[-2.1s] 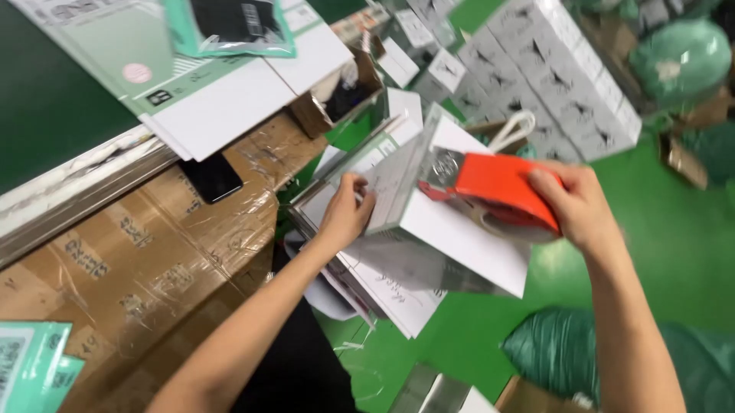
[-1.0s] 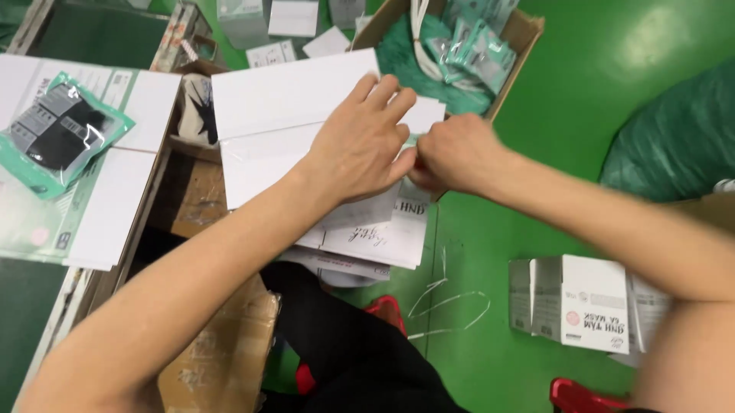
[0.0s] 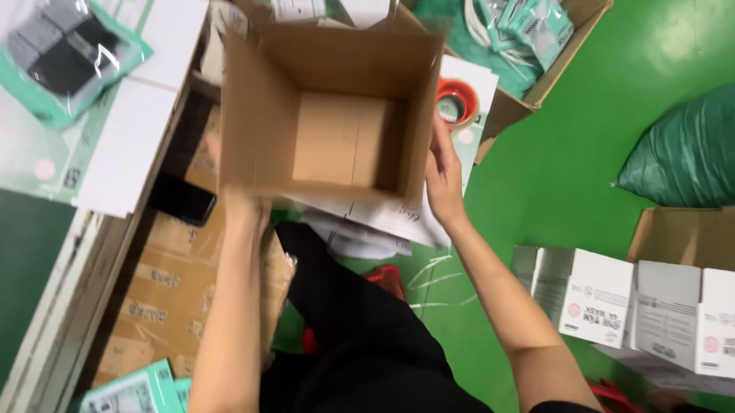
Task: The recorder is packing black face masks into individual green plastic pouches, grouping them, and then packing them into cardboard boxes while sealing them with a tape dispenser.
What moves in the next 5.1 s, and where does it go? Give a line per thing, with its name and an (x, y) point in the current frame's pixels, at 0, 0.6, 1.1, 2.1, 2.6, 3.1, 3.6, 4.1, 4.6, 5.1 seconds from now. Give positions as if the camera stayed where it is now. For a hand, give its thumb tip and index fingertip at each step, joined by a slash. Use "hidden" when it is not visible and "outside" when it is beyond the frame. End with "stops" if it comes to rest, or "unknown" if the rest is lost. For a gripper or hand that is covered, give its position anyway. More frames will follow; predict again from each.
white and green printed cardboard box: (331, 115) (346, 88) (297, 316) stops
green plastic pouch: (132, 392) (132, 392) (132, 392) (132, 392) (132, 392) (132, 392) (132, 392) (132, 392) (132, 392) outside
left hand: (227, 152)/(236, 135) (316, 176)/(322, 153) outside outside outside outside outside outside outside outside
right hand: (419, 159)/(432, 113) (452, 104)/(453, 96) (181, 381)/(134, 355) outside outside outside outside outside/(183, 397) outside outside

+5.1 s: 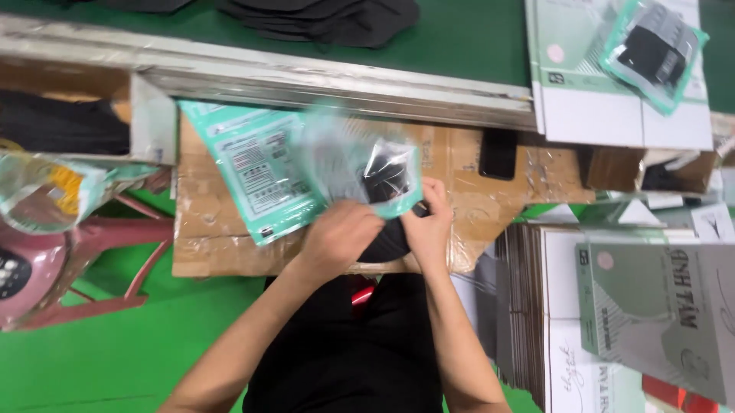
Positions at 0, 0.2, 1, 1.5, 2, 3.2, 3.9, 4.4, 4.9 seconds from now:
stack of black masks: (388, 206) (386, 215) (387, 219) (412, 244) (463, 211) (436, 190) stops
green plastic pouch: (358, 161) (357, 156) (406, 218) (427, 233) (468, 211) (451, 197) stops
stack of black masks: hidden hidden hidden outside (455, 29) (366, 205) (320, 205) (351, 207) (361, 173)
green plastic pouch: (262, 174) (262, 174) (262, 174) (262, 174) (262, 174) (262, 174) (262, 174) (313, 153) (308, 120)
left hand: (367, 224)/(367, 212) (368, 203)/(354, 184) (407, 219)/(408, 191) (398, 196)/(397, 202) (477, 57)/(480, 11) (369, 241)/(342, 159) (287, 198)/(293, 181) (331, 214)/(334, 208) (347, 187)/(344, 179)
right hand: (395, 201)/(404, 188) (404, 197)/(411, 185) (423, 225)/(429, 208) (486, 196)/(485, 185) (477, 194)/(508, 171) (357, 226)/(404, 165) (340, 196)/(345, 186) (364, 198)/(374, 187) (387, 210)/(388, 207)

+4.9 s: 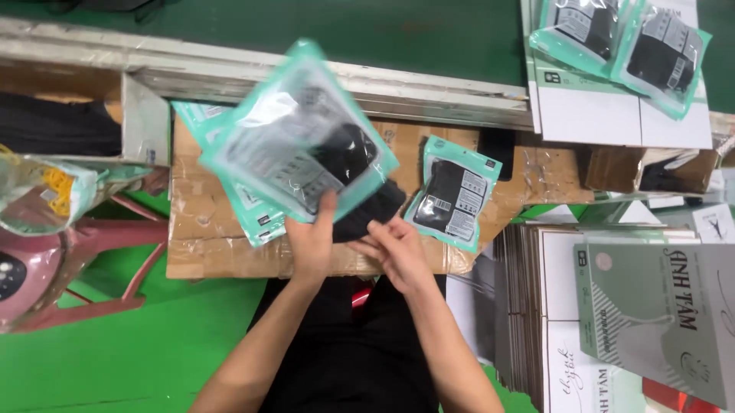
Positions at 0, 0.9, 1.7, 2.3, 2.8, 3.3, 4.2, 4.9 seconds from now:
white and green printed cardboard box: (660, 310) (660, 310) (660, 310) (660, 310) (660, 310) outside (651, 306) (651, 306)
green plastic pouch: (454, 193) (454, 193) (468, 236) (434, 204) (620, 340) hidden hidden hidden
stack of black masks: (356, 184) (385, 251) (417, 231) hidden hidden hidden hidden hidden
green plastic pouch: (299, 138) (402, 240) (441, 224) (464, 193) (683, 319) hidden hidden hidden
green pouch of black masks: (661, 57) (661, 57) (661, 57) (516, 176) outside (710, 299) hidden hidden
stack of black masks: hidden hidden hidden hidden hidden hidden outside (402, 202)
left hand: (343, 199)/(339, 192) (355, 213)/(357, 206) (432, 224)/(428, 202) (419, 206)/(423, 172) (517, 300)/(548, 219) (710, 386)/outside outside (399, 236)/(377, 154)
right hand: (385, 218)/(386, 215) (450, 205)/(451, 192) (587, 172)/(624, 138) (553, 207)/(548, 187) (627, 339)/(644, 316) (671, 283)/(658, 278) unknown

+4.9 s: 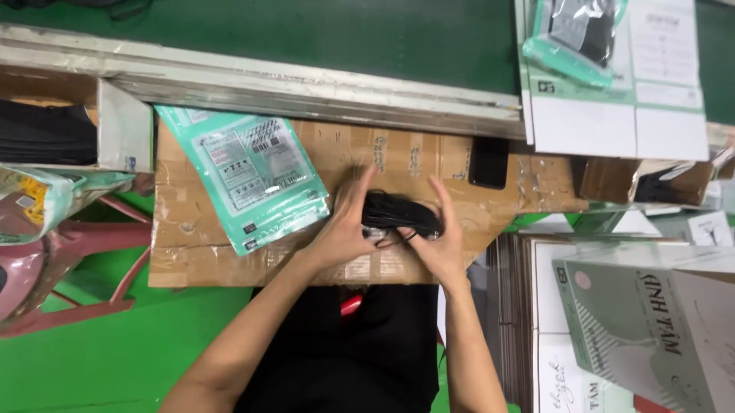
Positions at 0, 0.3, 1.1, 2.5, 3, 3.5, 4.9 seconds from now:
stack of black masks: (400, 215) (413, 200) (326, 233) (341, 251) (359, 268) (385, 263) (390, 187)
green plastic pouch: (258, 178) (258, 178) (287, 179) (372, 235) (386, 250) (409, 254) (400, 191)
stack of black masks: hidden hidden hidden hidden (182, 18) (182, 18) (373, 219)
left hand: (396, 248)/(376, 166) (397, 223)/(382, 184) (306, 207)/(308, 198) (360, 233)/(355, 196) (351, 221)/(352, 213) (391, 196)/(369, 164) (371, 256)/(353, 186)
right hand: (390, 236)/(435, 173) (418, 223)/(438, 189) (352, 214)/(357, 209) (390, 248)/(400, 236) (445, 221)/(448, 212) (461, 217)/(477, 201) (372, 264)/(426, 188)

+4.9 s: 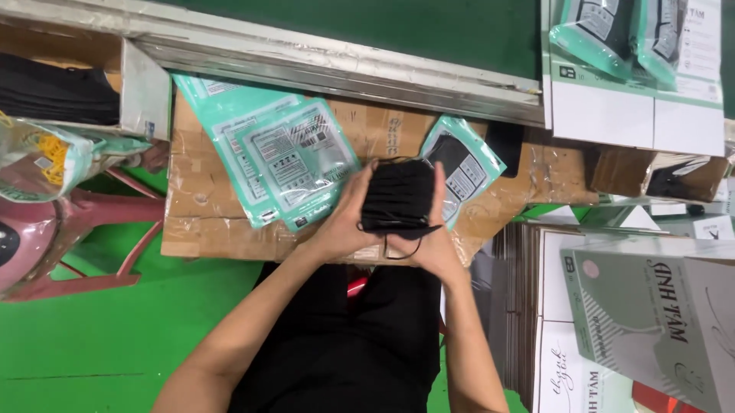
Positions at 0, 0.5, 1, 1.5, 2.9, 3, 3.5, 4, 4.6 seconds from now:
green pouch of black masks: (663, 40) (663, 40) (663, 40) (663, 40) (663, 40) (663, 40) (663, 40) (663, 40) outside
green plastic pouch: (462, 166) (462, 166) (462, 166) (462, 166) (462, 166) (462, 166) (462, 166) (462, 166) (481, 207)
stack of black masks: (399, 197) (391, 207) (352, 213) (357, 207) (352, 170) (318, 202) (375, 246) (441, 216) (452, 191)
green plastic pouch: (299, 158) (299, 158) (299, 158) (299, 158) (348, 167) (332, 203) (400, 236) (465, 211) (473, 190)
left hand: (387, 233)/(372, 161) (380, 220)/(360, 165) (339, 206)/(342, 184) (340, 200)/(346, 182) (397, 262)/(401, 252) (372, 245)/(373, 236) (356, 201)/(356, 194) (429, 225)/(424, 189) (450, 204)/(423, 170)
right hand: (389, 242)/(448, 167) (396, 225)/(421, 188) (378, 201)/(378, 194) (378, 193)/(377, 181) (387, 210)/(384, 202) (388, 219)/(395, 202) (456, 201)/(458, 199) (516, 164)/(520, 153) (653, 22)/outside

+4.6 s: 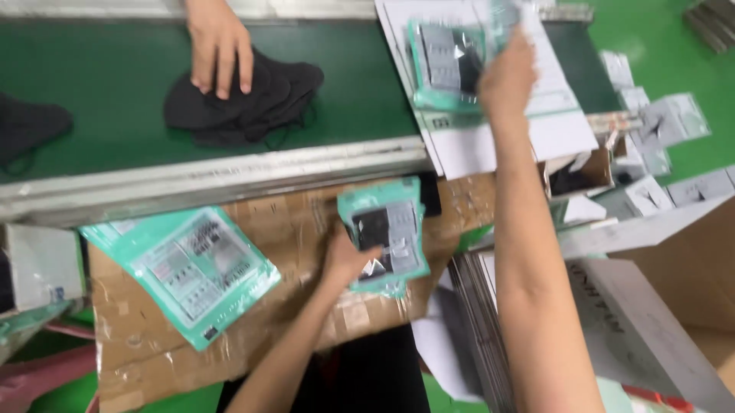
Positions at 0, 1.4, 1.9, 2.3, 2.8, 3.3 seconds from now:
white and green printed cardboard box: (655, 310) (655, 310) (723, 258) (727, 275) (704, 265) (734, 294)
green pouch of black masks: (448, 67) (397, 210) outside (648, 252) (667, 258) (732, 300)
green pouch of black masks: (503, 29) (410, 234) outside hidden hidden hidden
green plastic pouch: (396, 247) (403, 271) outside hidden hidden hidden
green plastic pouch: (382, 235) (396, 252) outside hidden hidden hidden
left hand: (381, 247)/(350, 222) (380, 297)/(368, 243) (683, 324)/outside (661, 316)/(689, 308) (646, 312)/(675, 309) (581, 359)/(609, 348)
right hand: (489, 59)/(513, 24) (403, 291)/(414, 244) outside (657, 251)/(656, 245) (647, 305)/(618, 279) outside

